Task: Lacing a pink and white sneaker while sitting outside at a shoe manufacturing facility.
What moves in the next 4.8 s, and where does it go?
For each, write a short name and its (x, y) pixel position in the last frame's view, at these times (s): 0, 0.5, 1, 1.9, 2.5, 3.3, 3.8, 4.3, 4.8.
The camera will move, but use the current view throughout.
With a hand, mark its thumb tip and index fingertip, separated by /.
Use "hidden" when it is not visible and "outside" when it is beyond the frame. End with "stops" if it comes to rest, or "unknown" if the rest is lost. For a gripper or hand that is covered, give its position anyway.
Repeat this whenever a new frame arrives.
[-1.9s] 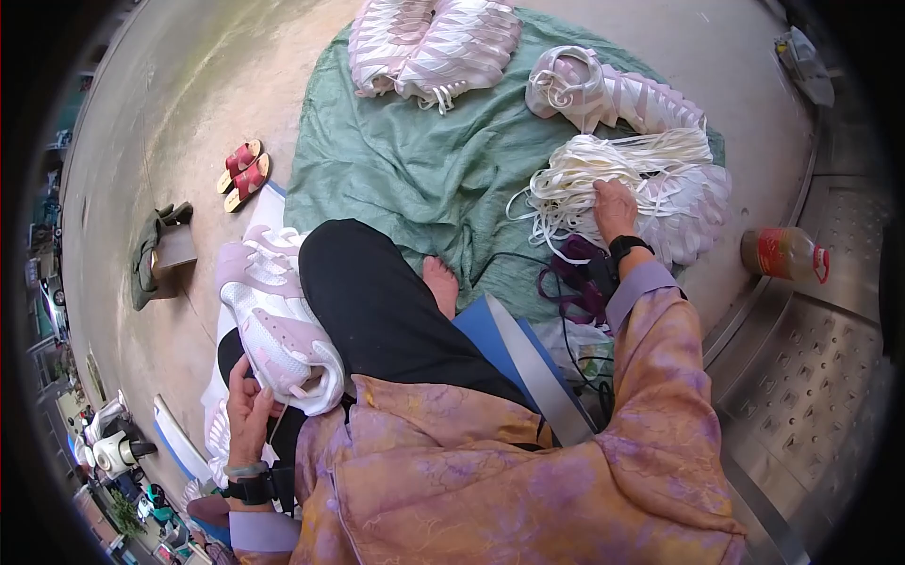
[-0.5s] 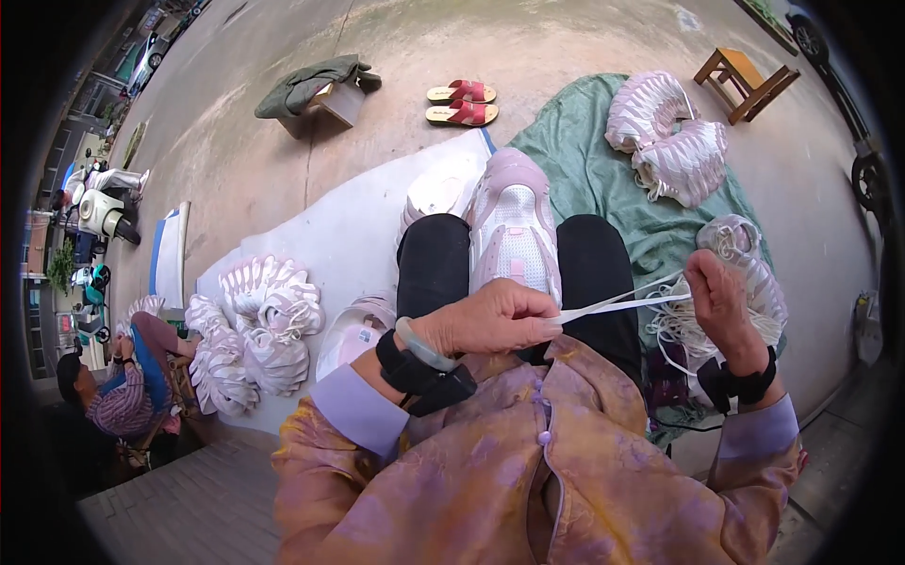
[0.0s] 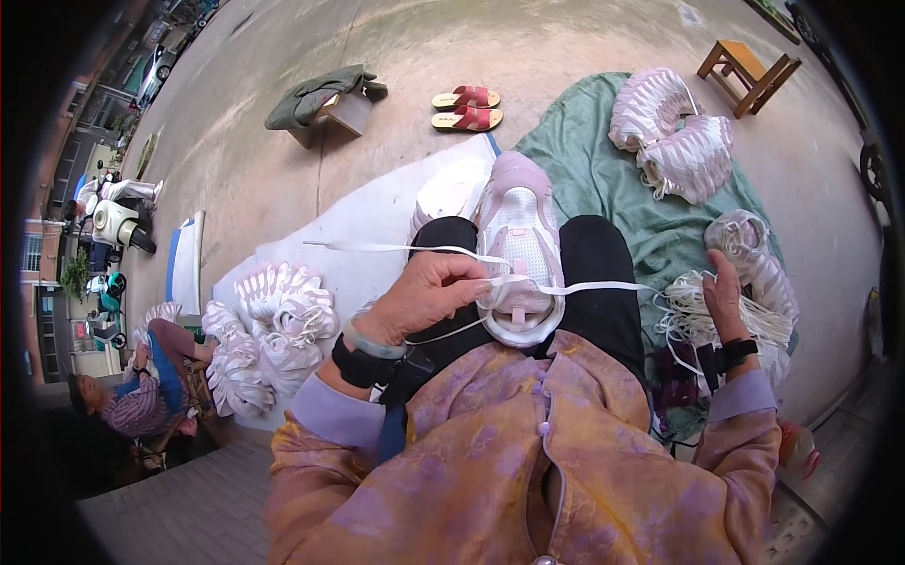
white shoelace: (526, 282) (550, 284) (572, 259) (548, 257) (537, 243) (528, 233) stops
left hand: (485, 288)/(489, 290) (530, 289)/(525, 293) (479, 274)/(473, 280) (543, 269)/(539, 267) (532, 255)/(530, 249) (521, 237)/(514, 227) (519, 236)/(511, 228) stops
right hand: (714, 282)/(714, 261) (591, 282)/(593, 283) (695, 245)/(692, 257) (547, 266)/(546, 253) (546, 243)/(539, 234) (546, 239)/(546, 238) (545, 235)/(546, 235) (542, 234)/(545, 232) (537, 234)/(542, 235)

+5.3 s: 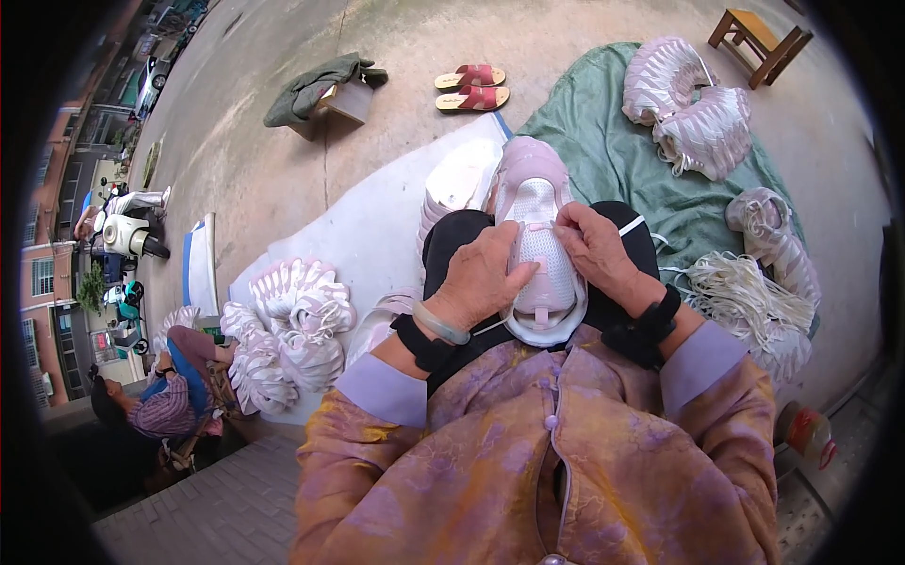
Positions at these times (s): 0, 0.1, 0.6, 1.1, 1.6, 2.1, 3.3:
left hand: (532, 266)/(513, 233) (531, 271)/(515, 236) (528, 268)/(521, 237) (525, 245)/(521, 227) (541, 240)/(535, 228) (544, 229)/(540, 219) (507, 249)/(507, 224)
right hand: (558, 231)/(561, 225) (557, 229)/(561, 225) (555, 233)/(558, 225) (552, 231)/(554, 229) (559, 231)/(563, 237) (553, 225)/(557, 233) (603, 224)/(600, 218)

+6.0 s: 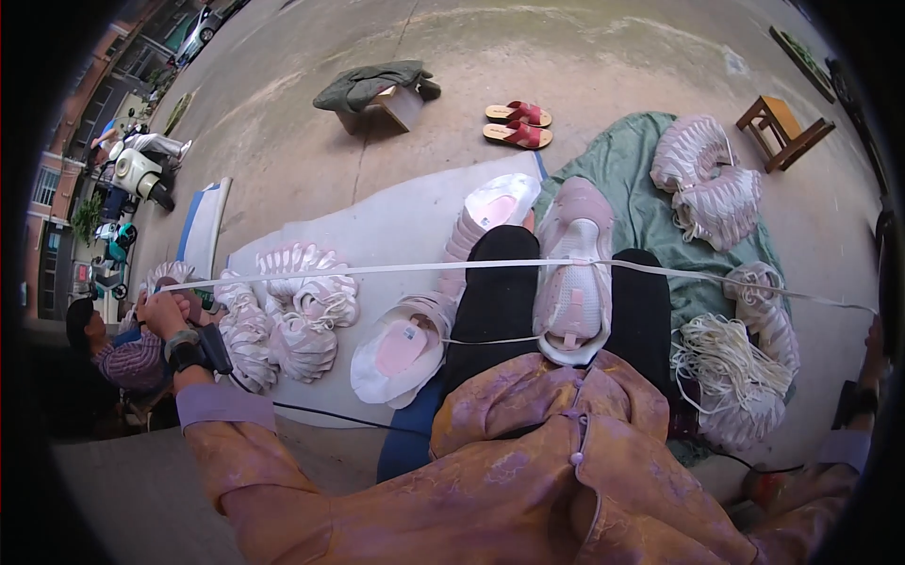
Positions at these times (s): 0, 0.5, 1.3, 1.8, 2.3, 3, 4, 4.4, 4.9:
white shoelace: (573, 261) (581, 268) (591, 266) (587, 269) (577, 266) (566, 267) (566, 258) stops
left hand: (163, 289)/(172, 292) (517, 310)/(509, 323) (581, 296)/(580, 289) (581, 297)/(582, 287) (562, 283)/(557, 283) (547, 265)/(547, 274) (551, 259)/(546, 262) (562, 271)/(548, 252) (559, 294)/(551, 256)
right hand: (875, 305)/(877, 303) (646, 322)/(652, 334) (608, 261)/(606, 264) (601, 265)/(601, 266) (591, 271)/(595, 270) (578, 300)/(576, 283) (577, 299)/(576, 265) (580, 297)/(580, 263) (582, 285)/(578, 261)

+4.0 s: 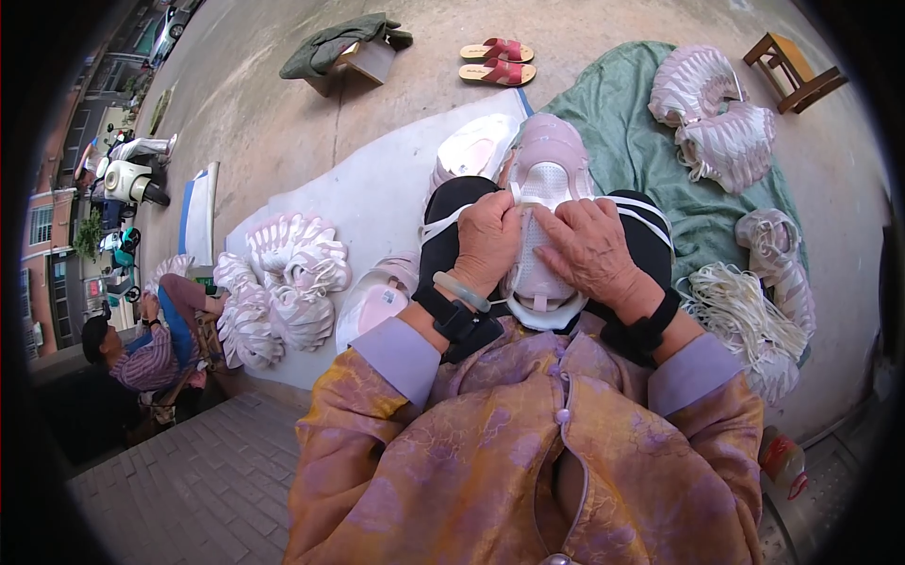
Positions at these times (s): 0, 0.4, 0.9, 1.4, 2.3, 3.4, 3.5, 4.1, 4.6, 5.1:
white shoelace: (534, 203) (538, 202) (533, 202) (530, 207) (521, 204) (552, 205) (555, 204) (545, 206) (549, 205) (570, 210)
left hand: (517, 205)/(512, 210) (530, 220)/(512, 199) (528, 246)/(515, 202) (517, 231)/(516, 207) (516, 216)/(524, 205) (517, 199)/(512, 186) (516, 192)/(510, 186) (506, 156)/(511, 145) (524, 174)/(526, 178) (554, 198)/(522, 145)
right hand: (547, 252)/(542, 213) (551, 250)/(546, 210) (552, 235)/(544, 207) (533, 224)/(537, 197) (532, 211)/(530, 204) (681, 323)/(690, 320) (642, 269)/(650, 261) (589, 284)/(591, 276) (657, 388)/(664, 385) (556, 231)/(576, 184)

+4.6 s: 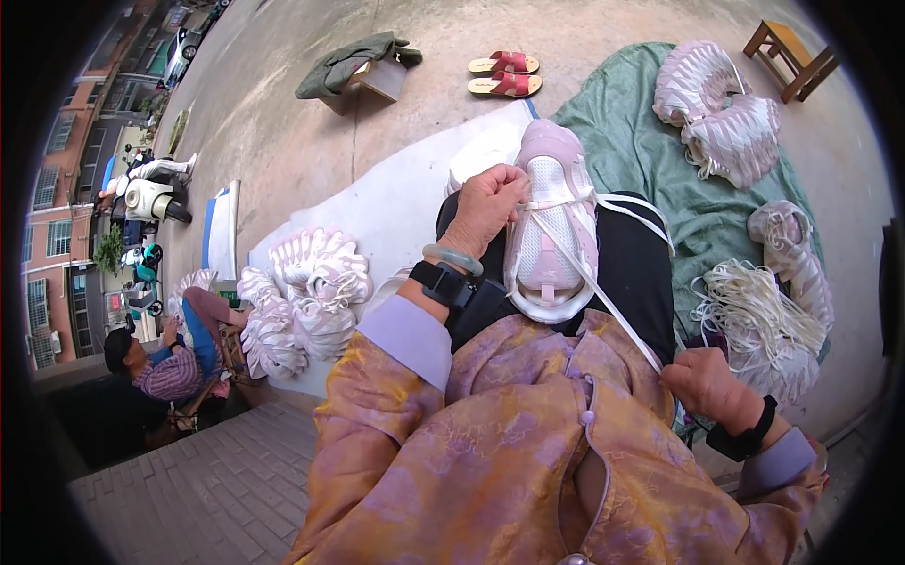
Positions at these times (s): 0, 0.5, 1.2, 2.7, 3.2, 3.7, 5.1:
white shoelace: (552, 208) (573, 211) (573, 211) (596, 218) (559, 208) (551, 212) (558, 208)
left hand: (527, 179)/(530, 183) (558, 200)/(524, 152) (564, 213)/(532, 162) (580, 218)/(575, 216) (343, 290)/(336, 297) (264, 289)/(273, 289) (204, 301)/(213, 299)
right hand: (669, 384)/(675, 380) (560, 232)/(577, 185) (588, 228)/(591, 194) (596, 219)/(587, 203) (583, 233)/(595, 199) (577, 203)/(574, 188) (606, 187)/(599, 185)

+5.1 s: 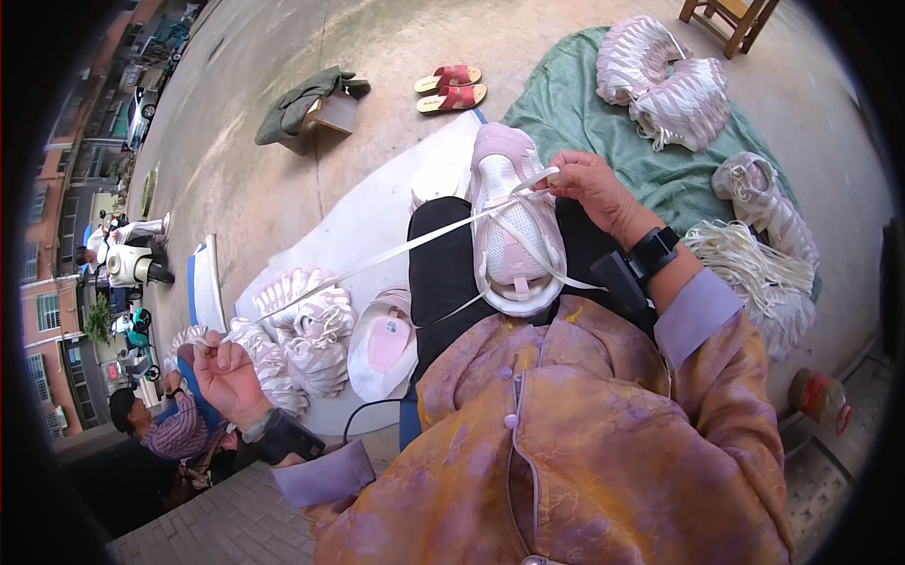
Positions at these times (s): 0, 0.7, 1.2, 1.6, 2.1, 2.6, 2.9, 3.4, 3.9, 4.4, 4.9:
white shoelace: (506, 203) (509, 203) (505, 210) (499, 214) (484, 220) (477, 218) (489, 216) (473, 213) (474, 219) (478, 221) (598, 282)
left hand: (196, 348)/(203, 345) (213, 374)/(220, 375) (202, 448)/(210, 449) (176, 385)/(180, 382) (281, 245)/(275, 234) (359, 221)/(355, 205) (432, 210)/(429, 191) (471, 221)/(462, 188) (472, 233)/(465, 191) (554, 259)/(552, 213) (564, 316)/(551, 318)
right hand: (552, 175)/(545, 174) (556, 176)/(547, 170) (525, 211)/(521, 193) (568, 292)/(568, 245) unknown

